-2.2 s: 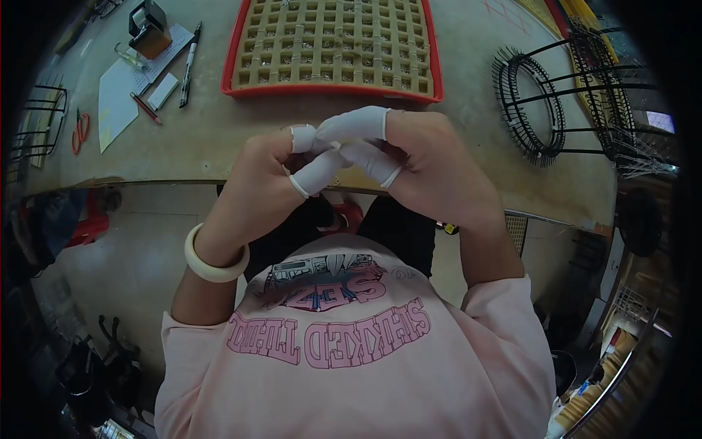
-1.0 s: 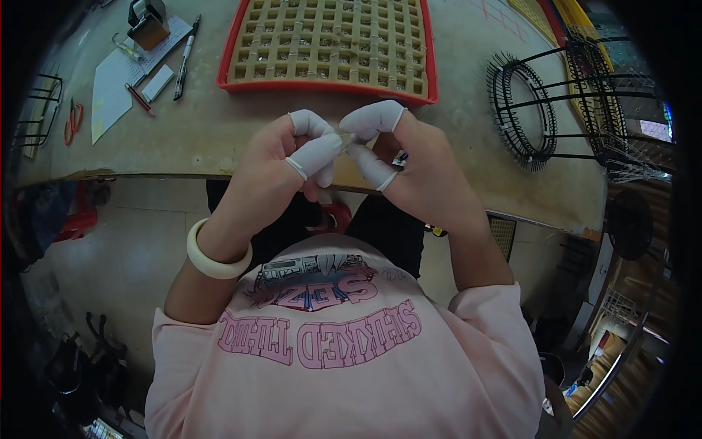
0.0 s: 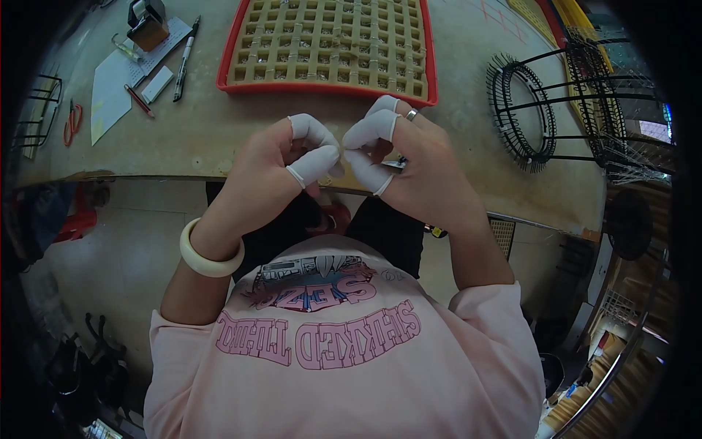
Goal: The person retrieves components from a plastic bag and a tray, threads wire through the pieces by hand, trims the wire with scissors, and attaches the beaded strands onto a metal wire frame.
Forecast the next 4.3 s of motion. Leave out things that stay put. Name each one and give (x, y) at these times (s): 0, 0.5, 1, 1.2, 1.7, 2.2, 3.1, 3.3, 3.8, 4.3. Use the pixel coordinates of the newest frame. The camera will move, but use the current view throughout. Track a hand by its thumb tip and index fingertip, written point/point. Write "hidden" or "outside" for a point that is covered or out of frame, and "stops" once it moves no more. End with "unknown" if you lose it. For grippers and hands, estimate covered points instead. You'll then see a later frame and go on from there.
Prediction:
left hand: (335, 153)/(332, 151) (342, 150)/(340, 148) (340, 151)/(338, 147) (338, 151)/(332, 152) (339, 158)/(336, 160) (326, 153)/(316, 147) (353, 143)/(347, 139) (349, 157)/(350, 153) (354, 174)/(353, 163) (348, 167)/(359, 163)
right hand: (356, 160)/(362, 146) (359, 157)/(365, 143) (360, 159)/(363, 143) (362, 159)/(356, 148) (355, 163)/(357, 148) (356, 128)/(359, 136) (369, 149)/(374, 145) (368, 155)/(373, 151) (373, 155)/(381, 150) (380, 151)/(386, 145)

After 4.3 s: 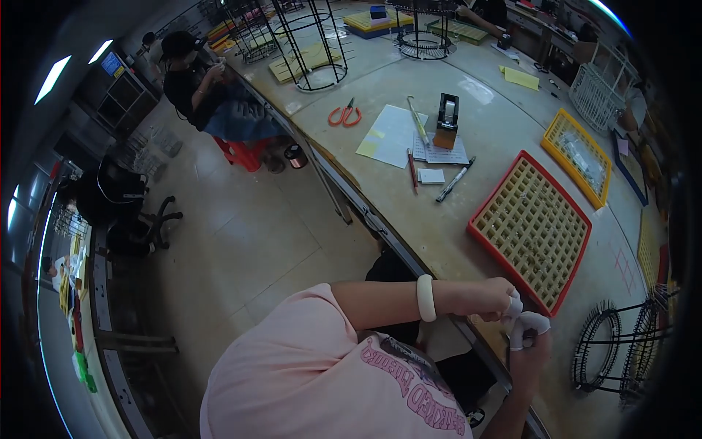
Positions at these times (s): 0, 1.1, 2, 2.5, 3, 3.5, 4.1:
dark blue-handled scissors: (504, 347) (504, 347) (504, 347) (504, 347) (497, 347) (531, 365) (537, 374)
thin wire strand with small metal pieces: hidden hidden hidden (524, 319) (509, 281) (500, 286) hidden
left hand: (504, 318)/(509, 320) (504, 319)/(502, 317) (508, 322)/(500, 322) (513, 318)/(519, 312) (511, 271)/(505, 270) (498, 280)/(494, 279) (496, 287)/(492, 283)
right hand: (520, 321)/(525, 320) (511, 334)/(518, 333) (513, 338)/(520, 330) (528, 329)/(528, 326) (533, 366)/(539, 356) (547, 367)/(555, 352) (560, 357)/(560, 344)

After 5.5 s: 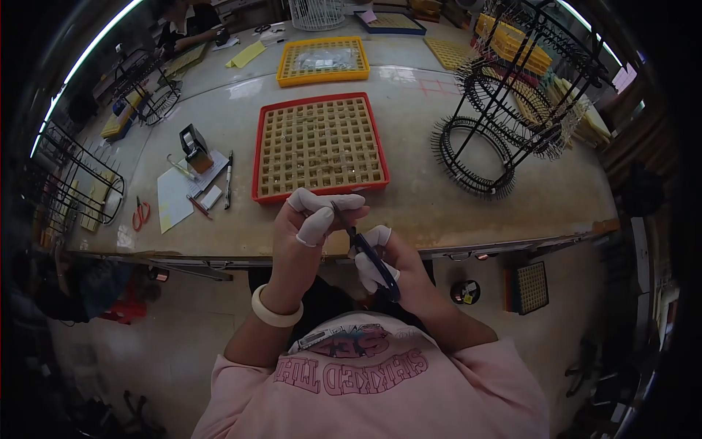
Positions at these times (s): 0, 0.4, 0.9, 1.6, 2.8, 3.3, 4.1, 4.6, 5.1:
dark blue-handled scissors: (366, 251) (369, 244) (388, 260) (422, 212) (418, 216) stops
thin wire strand with small metal pieces: (335, 211) (338, 198) (355, 182) (335, 189) (343, 217) (343, 220) (337, 221) (322, 220) (336, 282)
left hand: (325, 208)/(327, 208) (329, 195)/(333, 197) (348, 178)/(349, 180) (328, 189)/(331, 188) (339, 221)/(339, 215) (340, 215)/(338, 209) (331, 220)/(330, 216) (309, 212)/(308, 212) (323, 258)/(325, 255)
right hand: (360, 261)/(358, 254) (363, 246)/(364, 236) (391, 256)/(390, 239) (389, 216)/(389, 209) (345, 224)/(351, 216) (343, 215)/(349, 208) (340, 230)/(347, 222) (335, 230)/(339, 223) (345, 271)/(345, 261)

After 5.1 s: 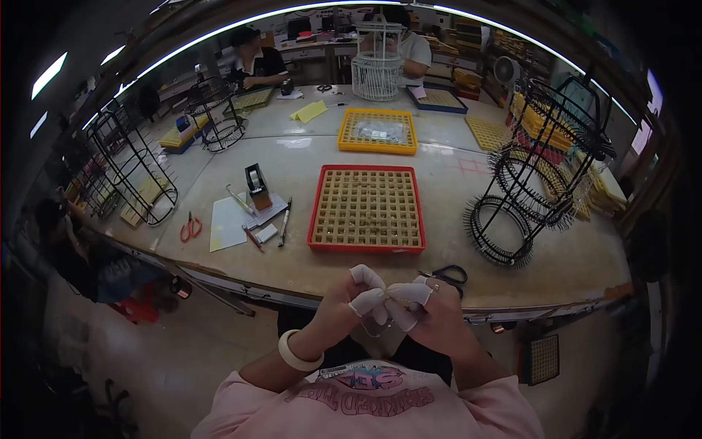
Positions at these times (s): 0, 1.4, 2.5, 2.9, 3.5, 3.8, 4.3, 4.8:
left hand: (378, 291)/(378, 290) (378, 297)/(378, 296) (378, 296)/(378, 297) (386, 301)/(388, 299) (387, 311)/(389, 307) stops
right hand: (391, 304)/(395, 294) (394, 299)/(388, 290) (391, 298)/(387, 290) (400, 301)/(398, 289) (401, 312)/(399, 302) (402, 322)/(405, 312) (399, 311)/(399, 301) (400, 307)/(402, 298)

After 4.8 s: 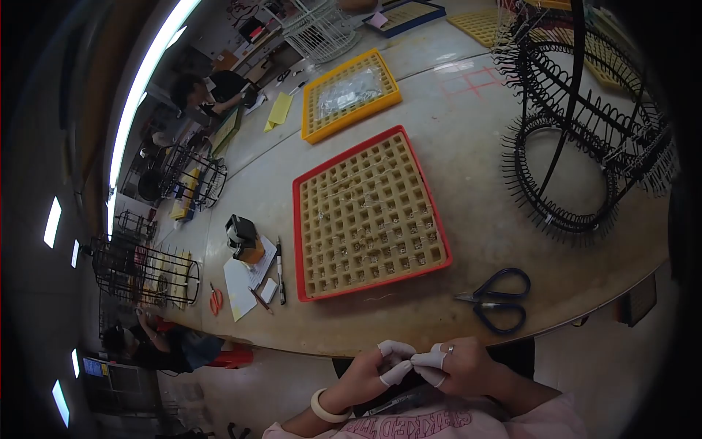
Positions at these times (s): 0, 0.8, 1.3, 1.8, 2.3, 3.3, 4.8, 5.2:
thin wire strand with small metal pieces: (412, 362) (406, 433) hidden hidden hidden (621, 91) (531, 81) (526, 81)
black tiered wire frame with hooks: (582, 106) (582, 106) (582, 106) (582, 106) (582, 106) (583, 79) (590, 105) (585, 106)
left hand: (407, 367)/(410, 356) outside/(354, 433) (452, 238)/(489, 227) (536, 143)/(537, 101) (526, 88)/(530, 77) (500, 185)/(497, 182) (529, 183)/(519, 179) (521, 175)/(510, 175)
right hand: (422, 369)/(419, 361) (454, 434)/(465, 417) unknown

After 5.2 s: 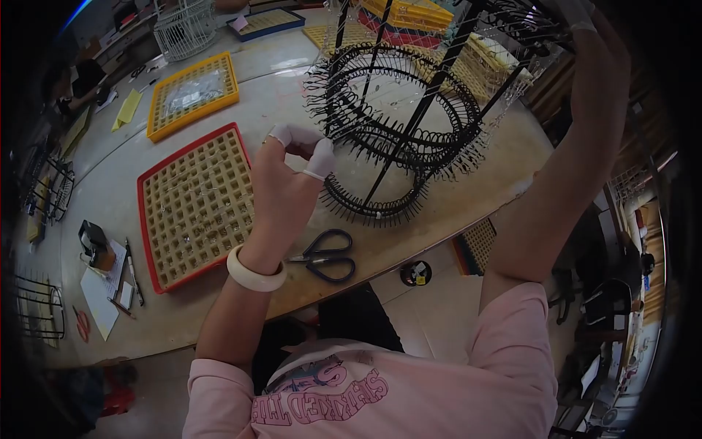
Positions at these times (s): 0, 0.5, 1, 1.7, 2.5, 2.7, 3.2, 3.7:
thin wire strand with small metal pieces: (336, 86) (337, 79) (349, 61) (368, 69) (441, 77) (451, 80) (450, 77) (464, 88)
left hand: (325, 145)/(318, 146) (324, 139)/(317, 138) (329, 128)/(326, 119) (342, 132)/(343, 123) (336, 129)/(334, 123) (331, 132)/(330, 126) (328, 134)/(330, 126) (325, 137)/(330, 123)
right hand: (576, 30)/(568, 11) (579, 38)/(573, 21) (576, 17)/(570, 2) (494, 95)/(483, 89) (558, 65)/(539, 58) (570, 67)/(554, 63) (571, 66)/(559, 59) (585, 86)/(574, 78)

